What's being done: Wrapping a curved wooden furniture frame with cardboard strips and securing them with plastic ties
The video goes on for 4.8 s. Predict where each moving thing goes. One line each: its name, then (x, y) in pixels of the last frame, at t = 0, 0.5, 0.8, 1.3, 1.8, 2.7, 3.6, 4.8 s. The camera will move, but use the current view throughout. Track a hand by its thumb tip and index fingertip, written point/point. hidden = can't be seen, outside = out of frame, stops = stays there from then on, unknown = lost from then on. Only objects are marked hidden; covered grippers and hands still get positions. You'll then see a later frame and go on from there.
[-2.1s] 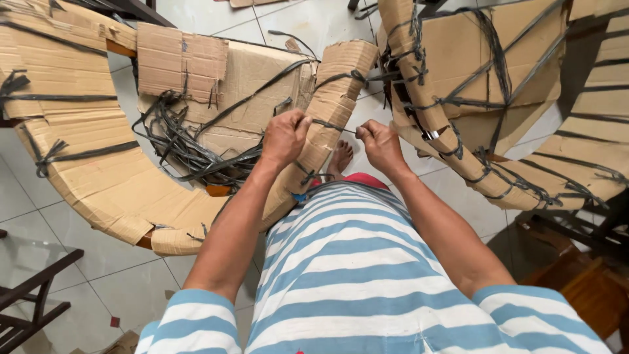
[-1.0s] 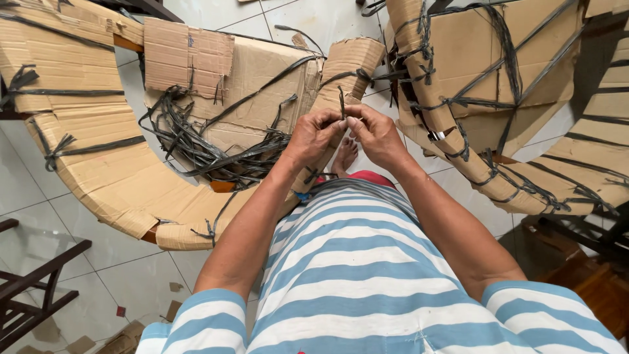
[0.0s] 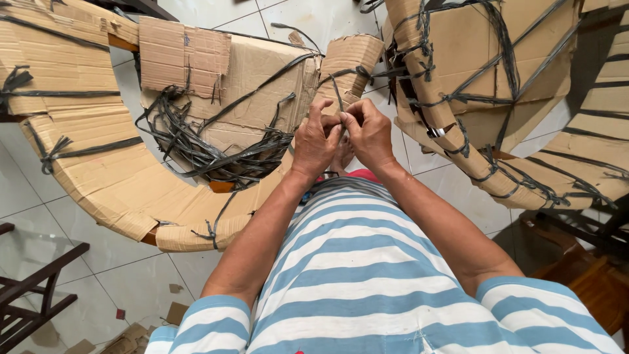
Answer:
cardboard-wrapped curved wooden chair: (197, 129) (197, 129) (197, 129) (197, 129) (197, 129) (197, 129) (193, 154) (185, 164)
left hand: (338, 127)/(332, 101) (333, 127)/(331, 100) (334, 123)/(337, 105) (338, 126)/(339, 120) (331, 124)/(330, 127) (307, 154)/(300, 143) (286, 215)/(267, 196) (164, 222)/(134, 236)
right hand: (344, 113)/(347, 111) (342, 123)/(338, 118) (344, 125)/(340, 122) (345, 120)/(341, 121) (348, 123)/(347, 119) (372, 139)/(366, 134) (286, 128)/(288, 127) (289, 134)/(287, 135)

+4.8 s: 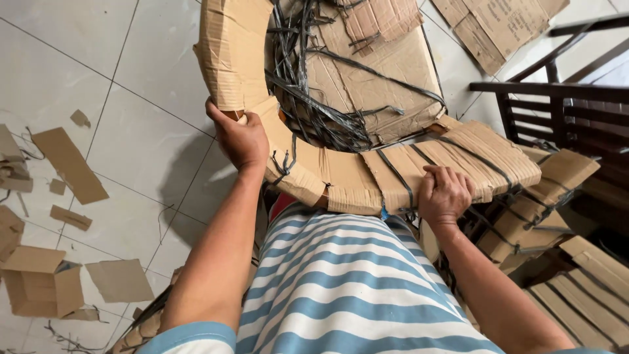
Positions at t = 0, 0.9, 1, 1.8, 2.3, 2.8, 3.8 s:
cardboard-wrapped curved wooden chair: (339, 103) (332, 103) (331, 103) (336, 101) (337, 100) (333, 89) (333, 89)
black plastic tie: hidden (315, 103) (315, 106) (357, 73) (422, 114) (416, 160) (362, 183)
left hand: (246, 114)/(210, 99) (253, 105)/(208, 102) (252, 105)/(207, 101) (253, 103)/(214, 101) (247, 114)/(208, 109) (374, 187)/(384, 168) (358, 110)/(362, 130)
right hand: (430, 173)/(425, 169) (328, 116)/(331, 109) (323, 114)/(327, 103) (368, 85)/(365, 76) (455, 148)/(462, 130) (455, 159)/(461, 140) (387, 234)/(382, 226)

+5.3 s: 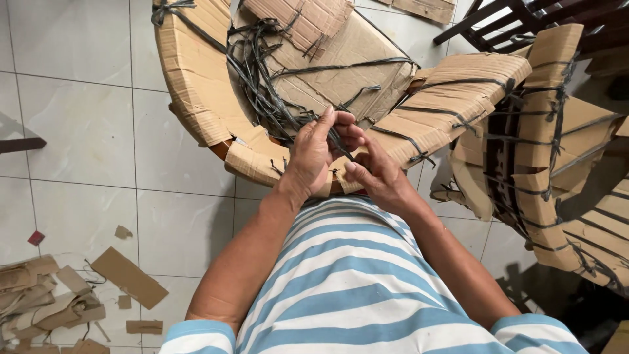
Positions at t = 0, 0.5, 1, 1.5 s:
black plastic tie: (340, 146) (339, 149) (337, 155) (336, 164)
left hand: (328, 106)/(351, 117) (306, 109)/(327, 118) (331, 127)/(335, 131) (309, 124)/(314, 130)
right hand: (346, 161)/(348, 123) (380, 185)/(370, 179) (359, 189)/(354, 177) (394, 200)/(380, 190)

